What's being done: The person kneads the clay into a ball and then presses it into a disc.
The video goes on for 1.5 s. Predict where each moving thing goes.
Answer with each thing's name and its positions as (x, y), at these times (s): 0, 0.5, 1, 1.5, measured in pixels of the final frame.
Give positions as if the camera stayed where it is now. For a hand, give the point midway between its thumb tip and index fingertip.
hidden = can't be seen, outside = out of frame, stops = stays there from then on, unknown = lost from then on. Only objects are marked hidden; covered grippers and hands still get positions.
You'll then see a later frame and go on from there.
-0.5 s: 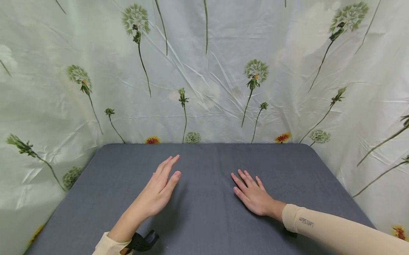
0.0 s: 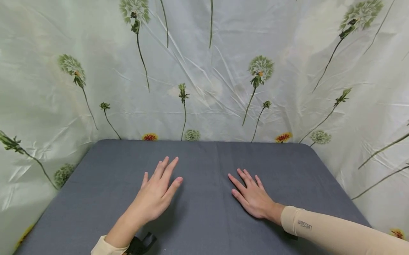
right hand: (229, 184) (227, 183) (233, 172) (229, 178)

